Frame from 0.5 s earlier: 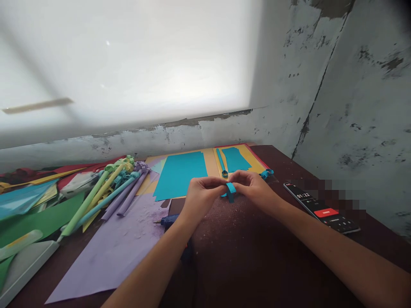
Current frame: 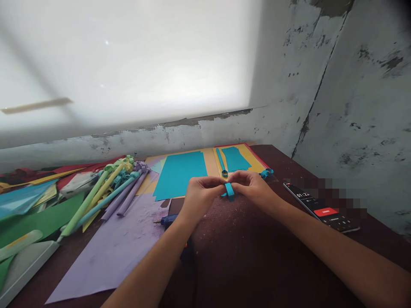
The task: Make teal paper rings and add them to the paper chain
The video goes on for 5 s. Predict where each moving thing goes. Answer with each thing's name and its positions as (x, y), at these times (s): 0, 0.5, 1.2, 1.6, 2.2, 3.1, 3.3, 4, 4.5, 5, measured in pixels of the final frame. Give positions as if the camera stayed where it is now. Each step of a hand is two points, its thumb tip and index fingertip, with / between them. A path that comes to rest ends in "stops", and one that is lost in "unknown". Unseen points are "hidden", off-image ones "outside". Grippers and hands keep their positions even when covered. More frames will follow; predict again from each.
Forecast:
teal paper strip: (229, 189) (229, 190) (232, 188) (234, 189) (230, 192) stops

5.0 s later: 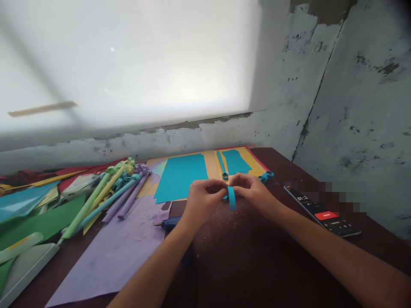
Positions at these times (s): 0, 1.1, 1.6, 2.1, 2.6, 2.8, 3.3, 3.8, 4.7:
teal paper chain: (266, 176) (266, 176) (266, 176) (266, 176) (266, 176) (266, 176) (266, 176) (266, 176) (243, 190)
left hand: (229, 189)/(233, 189) (229, 192)/(233, 191) (229, 193)/(233, 193) (230, 194)/(231, 193) (228, 193)/(230, 193) (228, 195)/(230, 195) (228, 194)/(230, 194) (229, 194)/(231, 193) (222, 198)/(223, 193)
right hand: (229, 190)/(232, 190) (229, 190)/(233, 191) (230, 191)/(232, 191) (230, 190)/(232, 190) (229, 191)/(232, 191) (230, 190)/(232, 190) (231, 192)/(232, 192) (232, 191)/(232, 192) (238, 177)/(239, 177)

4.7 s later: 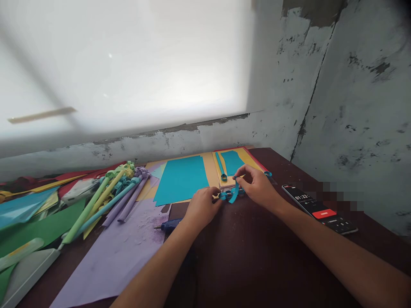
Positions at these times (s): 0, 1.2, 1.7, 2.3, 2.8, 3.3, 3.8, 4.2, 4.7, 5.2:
teal paper strip: (234, 193) (237, 182) (227, 184) (215, 175) (214, 180) (216, 182) (216, 180) (208, 185) (216, 188) (213, 188)
left hand: (220, 199)/(222, 194) (217, 198)/(220, 191) (223, 191)/(228, 191) (212, 186)/(215, 191) (209, 189)/(210, 196) (206, 182)/(210, 190) (212, 186)/(214, 186) (213, 185)/(213, 182) (218, 187)/(218, 185) (225, 187)/(219, 188)
right hand: (236, 178)/(237, 178) (233, 178)/(237, 176) (231, 179)/(234, 178) (227, 191)/(225, 187) (225, 195)/(224, 194) (230, 184)/(229, 182) (231, 183)/(231, 182) (230, 185)/(229, 182) (226, 191)/(226, 186) (225, 189)/(226, 183)

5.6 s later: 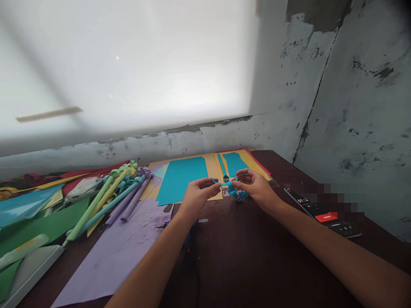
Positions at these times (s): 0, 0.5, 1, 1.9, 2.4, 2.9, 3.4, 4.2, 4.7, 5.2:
teal paper strip: (220, 183) (226, 186) (223, 182) (226, 185) (228, 188) (228, 191) (227, 191) (228, 194) stops
teal paper chain: (238, 192) (239, 193) (234, 194) (234, 196) (235, 197) (235, 198) (235, 199) (234, 201) stops
left hand: (225, 184)/(221, 182) (229, 189)/(226, 187) (226, 184)/(221, 181) (227, 185)/(228, 188) (230, 189)/(230, 189) (230, 192)/(230, 191) (229, 194)/(229, 190) (228, 196)/(230, 192) (229, 198)/(231, 195) (231, 197)/(230, 193)
right hand: (231, 182)/(236, 176) (232, 179)/(239, 177) (230, 184)/(231, 180) (229, 187)/(227, 185) (231, 188)/(227, 189) (229, 191)/(227, 187) (229, 191)/(228, 187) (231, 193)/(230, 194) (231, 194)/(228, 195) (230, 196)/(229, 191)

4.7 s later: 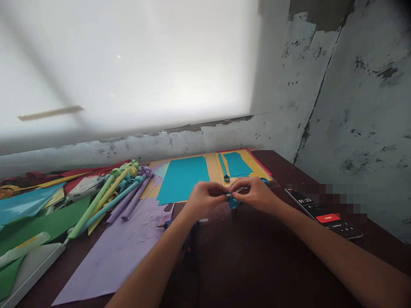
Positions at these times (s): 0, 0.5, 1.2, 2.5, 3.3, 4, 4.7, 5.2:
teal paper strip: (229, 195) (229, 195) (225, 193) (216, 188) (209, 183) (212, 184) stops
teal paper chain: (235, 202) (235, 202) (239, 198) (242, 194) (238, 194) (230, 195) stops
blue hot glue gun: (173, 226) (173, 226) (173, 226) (205, 216) (235, 212) (238, 188) stops
left hand: (229, 198)/(232, 195) (232, 197)/(230, 193) (225, 196)/(226, 193) (220, 191)/(222, 186) (210, 185)/(209, 181) (214, 184)/(212, 179) stops
right hand: (232, 194)/(229, 195) (231, 196)/(230, 191) (229, 197)/(224, 195) (205, 220)/(204, 214) (249, 230)/(254, 225) (238, 200)/(252, 199) (239, 196)/(235, 196) (239, 195)/(235, 200)

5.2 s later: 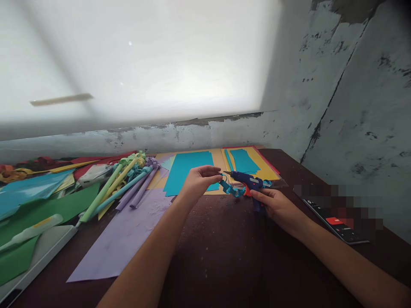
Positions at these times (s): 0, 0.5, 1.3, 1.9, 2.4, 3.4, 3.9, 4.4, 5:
teal paper chain: (237, 192) (237, 192) (237, 193) (238, 193) (241, 192) (244, 191) (247, 190) (247, 191) (241, 191)
blue hot glue gun: (249, 182) (248, 183) (248, 184) (250, 183) (257, 176) (232, 212) (175, 214) stops
left hand: (224, 177)/(222, 171) (224, 177)/(222, 171) (224, 178)/(222, 171) (224, 181)/(223, 174) (225, 181)/(223, 174) (218, 175)/(218, 174) (222, 176)/(226, 177) stops
right hand: (250, 190)/(244, 195) (249, 192)/(246, 198) (246, 193)/(245, 198) (248, 195)/(246, 194) (254, 185)/(251, 185) (236, 220)/(243, 233) (190, 231)/(187, 227) (189, 229)/(183, 225) (232, 174)/(233, 175)

